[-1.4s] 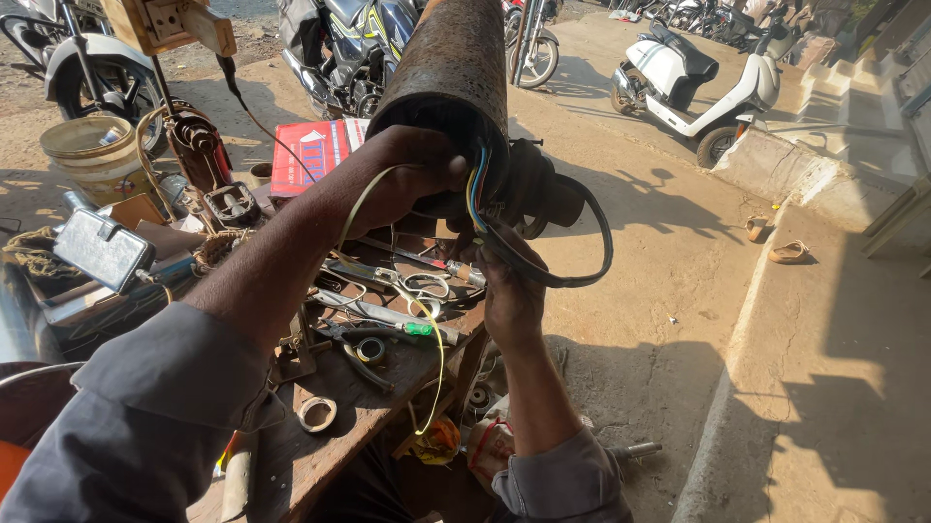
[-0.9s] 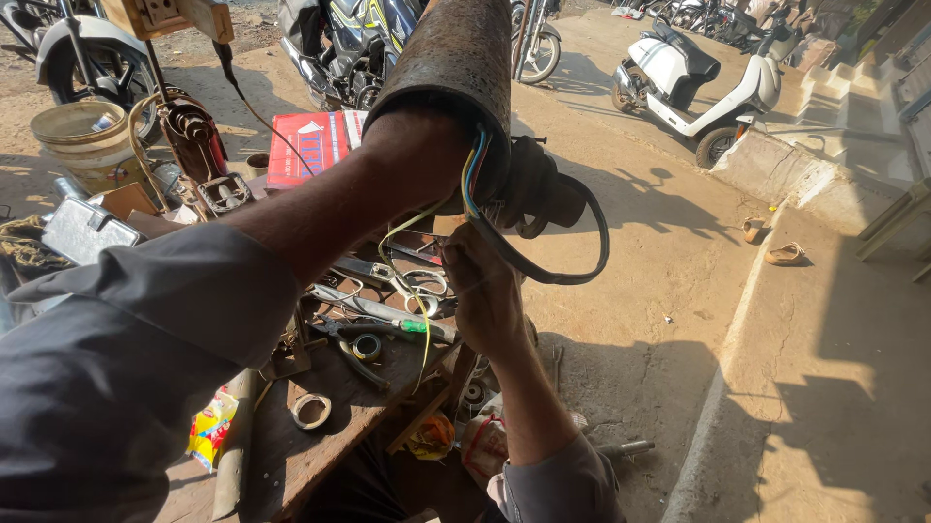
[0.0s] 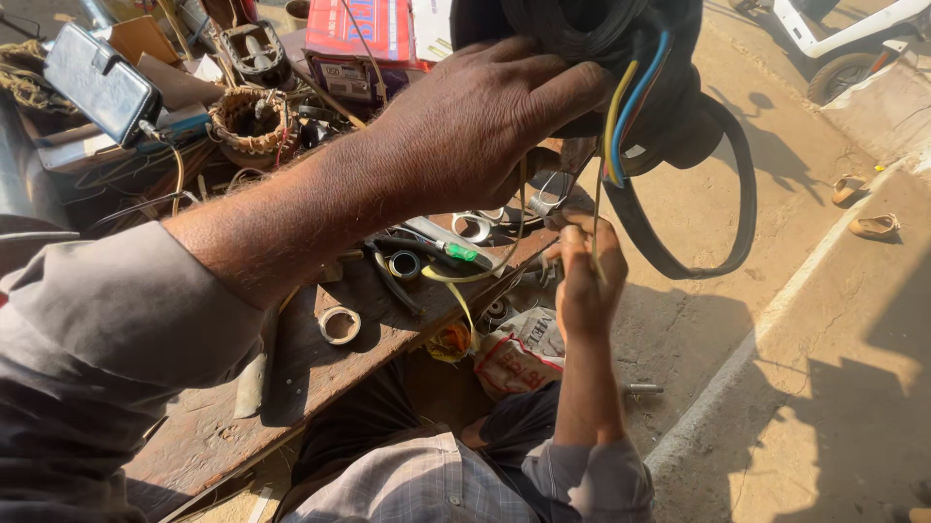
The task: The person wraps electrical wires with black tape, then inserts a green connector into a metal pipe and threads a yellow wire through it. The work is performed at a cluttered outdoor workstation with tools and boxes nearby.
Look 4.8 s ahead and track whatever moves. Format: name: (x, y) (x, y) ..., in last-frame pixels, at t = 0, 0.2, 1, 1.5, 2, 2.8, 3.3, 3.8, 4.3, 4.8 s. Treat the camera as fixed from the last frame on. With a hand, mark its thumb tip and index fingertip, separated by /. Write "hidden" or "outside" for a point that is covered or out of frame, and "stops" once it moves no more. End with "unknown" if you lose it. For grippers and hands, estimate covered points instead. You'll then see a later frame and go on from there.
large metal scissors: (454, 214) (464, 215) (526, 271) (515, 319) (548, 228) (533, 213) (476, 271) (441, 207) (442, 189) (442, 189)
thin yellow wire: (516, 240) (506, 234) (399, 199) (398, 208) (387, 184) (380, 195) (220, 151) (433, 136) (480, 60) (454, 9)
rusty metal pipe: (575, 29) (575, 29) (575, 29) (575, 29) (575, 29) (575, 29) (575, 29) outside outside outside
black cable with coloured wires: (672, 270) (672, 270) (672, 270) (672, 270) (672, 270) (672, 270) (672, 270) (672, 270) (672, 270) (786, 171)
left hand: (563, 154)/(600, 77) (555, 146)/(604, 79) (487, 147)/(515, 120) (449, 158)/(490, 135) (443, 122)/(473, 97) (440, 126)/(473, 102) (308, 81)/(314, 59) (494, 48)/outside outside outside
right hand: (567, 234)/(562, 212) (481, 210)/(484, 188) (540, 321)/(539, 322) (547, 367)/(491, 364) (637, 322)/(532, 328) (606, 304)/(531, 318) (476, 325)/(494, 339) (441, 248)/(455, 230) (553, 296)/(658, 278) (616, 194)/(641, 148)

